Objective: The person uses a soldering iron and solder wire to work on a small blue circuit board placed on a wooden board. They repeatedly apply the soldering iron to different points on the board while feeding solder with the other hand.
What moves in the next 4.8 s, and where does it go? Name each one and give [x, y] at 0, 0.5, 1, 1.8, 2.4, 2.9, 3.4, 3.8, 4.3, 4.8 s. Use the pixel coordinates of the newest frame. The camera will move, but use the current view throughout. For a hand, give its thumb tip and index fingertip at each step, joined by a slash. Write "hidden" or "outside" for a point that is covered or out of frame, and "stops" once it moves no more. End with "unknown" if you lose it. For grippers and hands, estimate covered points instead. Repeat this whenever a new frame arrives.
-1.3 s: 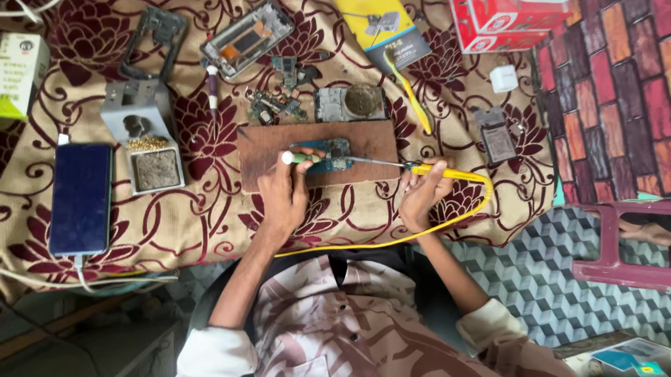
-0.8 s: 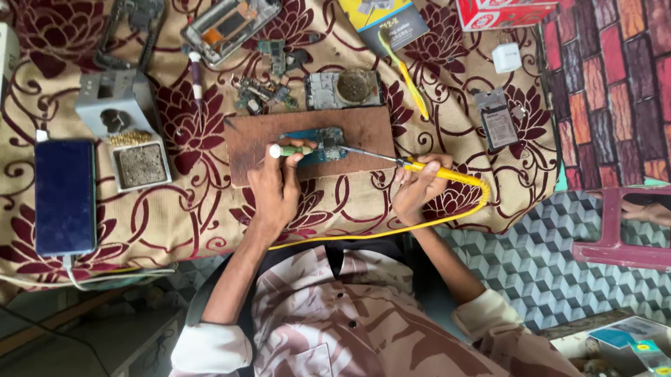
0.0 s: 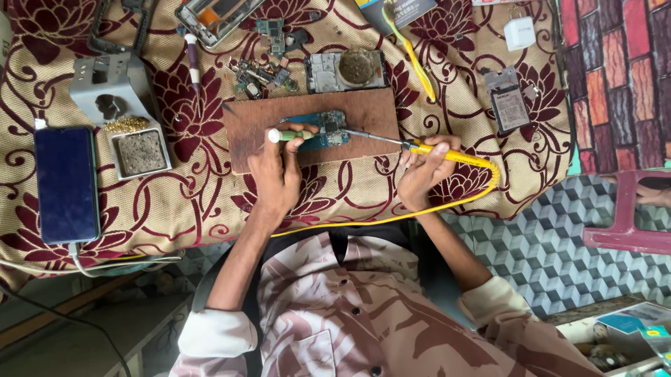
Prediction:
right hand: [447, 146]/[432, 145] [439, 140]/[430, 146] [428, 141]/[421, 148] [439, 155]/[428, 151] [438, 150]/[428, 151] [449, 147]/[435, 146] [448, 144]/[434, 145] [445, 142]/[433, 145] [451, 146]/[436, 147] [453, 140]/[436, 141]

